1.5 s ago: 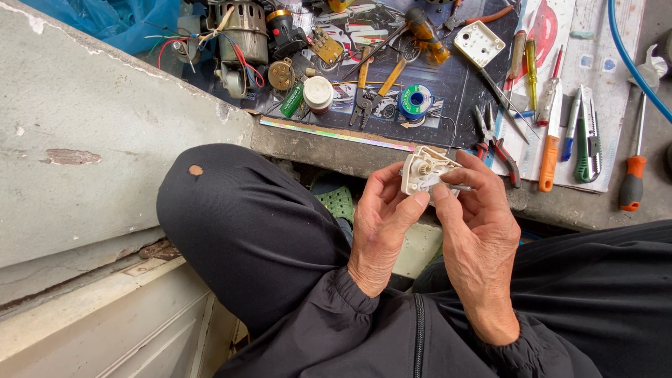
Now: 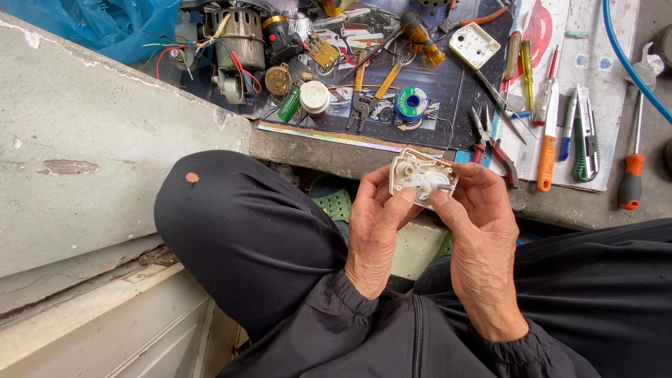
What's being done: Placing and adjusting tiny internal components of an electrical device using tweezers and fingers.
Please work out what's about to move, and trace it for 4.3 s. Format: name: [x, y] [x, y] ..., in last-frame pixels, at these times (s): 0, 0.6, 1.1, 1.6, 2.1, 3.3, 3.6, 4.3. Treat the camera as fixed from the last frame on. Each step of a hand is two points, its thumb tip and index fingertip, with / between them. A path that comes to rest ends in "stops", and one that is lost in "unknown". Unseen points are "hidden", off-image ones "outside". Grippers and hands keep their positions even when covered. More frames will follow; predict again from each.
open white plastic gearbox with motor and metal shaft: [423, 178] [420, 181] [416, 182] [416, 177] [467, 139] outside outside outside
left hand: [406, 199]/[401, 169] [408, 197]/[400, 171] [407, 194]/[398, 171] [403, 183]/[403, 169] [449, 132]/[456, 110] outside outside outside
right hand: [436, 200]/[455, 167] [432, 204]/[454, 166] [431, 202]/[443, 166] [421, 210]/[443, 161] [443, 189]/[477, 126] outside outside outside

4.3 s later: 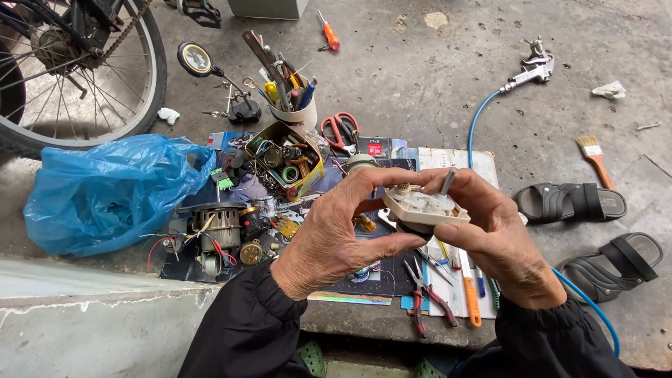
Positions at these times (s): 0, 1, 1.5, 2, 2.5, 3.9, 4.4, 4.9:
open white plastic gearbox with motor and metal shaft: [424, 207] [415, 211] [416, 210] [413, 207] [408, 202] [405, 215] [392, 248] [386, 287]
left hand: [417, 247]/[416, 180] [405, 239]/[409, 199] [405, 239]/[406, 203] [401, 234]/[399, 199] [399, 231]/[397, 195] outside [319, 280]/[341, 253] [349, 283]/[380, 268]
right hand: [441, 236]/[431, 195] [422, 239]/[414, 201] [424, 238]/[414, 192] [419, 237]/[412, 183] [418, 228]/[417, 174] [410, 266]/[416, 182] [399, 298]/[405, 216] [385, 327]/[399, 259]

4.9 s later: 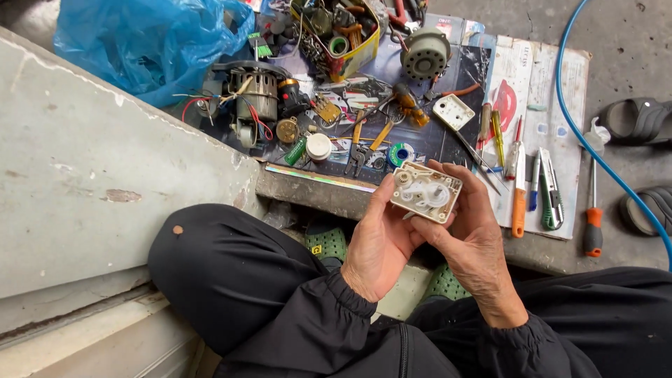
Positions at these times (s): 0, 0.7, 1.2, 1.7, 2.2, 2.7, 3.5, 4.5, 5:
open white plastic gearbox with motor and metal shaft: [425, 192] [412, 199] [411, 199] [410, 200] [411, 200] [414, 204] stops
left hand: [387, 181]/[421, 174] [385, 193]/[404, 183] [385, 194]/[401, 183] [386, 195]/[400, 185] [384, 195]/[400, 187] [386, 194]/[409, 192] [389, 195]/[412, 195] stops
right hand: [416, 231]/[446, 165] [404, 227]/[421, 198] [406, 223]/[418, 201] [406, 222]/[418, 203] [407, 221]/[419, 203] [426, 212]/[439, 192] [432, 201]/[430, 194] [424, 198]/[428, 193] [421, 200]/[425, 196]

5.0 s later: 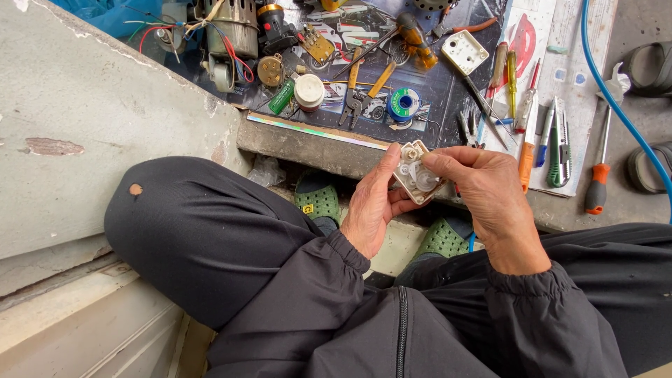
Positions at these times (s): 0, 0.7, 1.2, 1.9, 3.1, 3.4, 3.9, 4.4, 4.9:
right hand: [426, 163]/[431, 158] [436, 156]/[434, 151] [451, 156]/[443, 154] [434, 154]/[435, 151] [440, 151]/[441, 147] [440, 151]/[441, 147] [440, 149]/[441, 146] [426, 156]/[429, 152] [422, 162]/[425, 160]

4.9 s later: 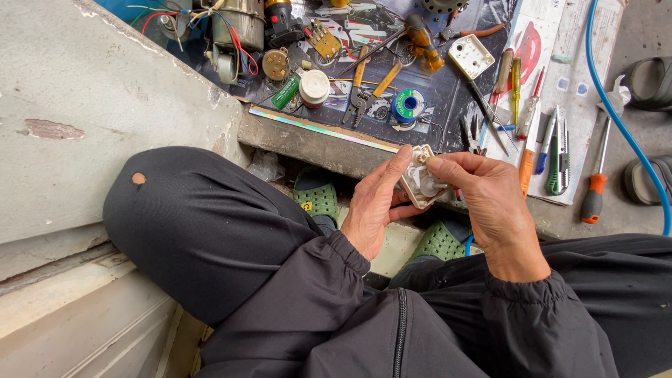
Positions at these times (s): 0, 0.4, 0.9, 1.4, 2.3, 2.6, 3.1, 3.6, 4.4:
left hand: [409, 154]/[414, 160] [406, 157]/[414, 156] [406, 160]/[414, 155] [417, 178]/[419, 158] [417, 178]/[418, 160] [414, 178]/[416, 161] stops
right hand: [430, 164]/[432, 162] [429, 161]/[434, 163] [428, 163]/[432, 162] [429, 163]/[434, 160] [437, 167]/[433, 166] [433, 171]/[433, 171] [433, 175]/[431, 176] stops

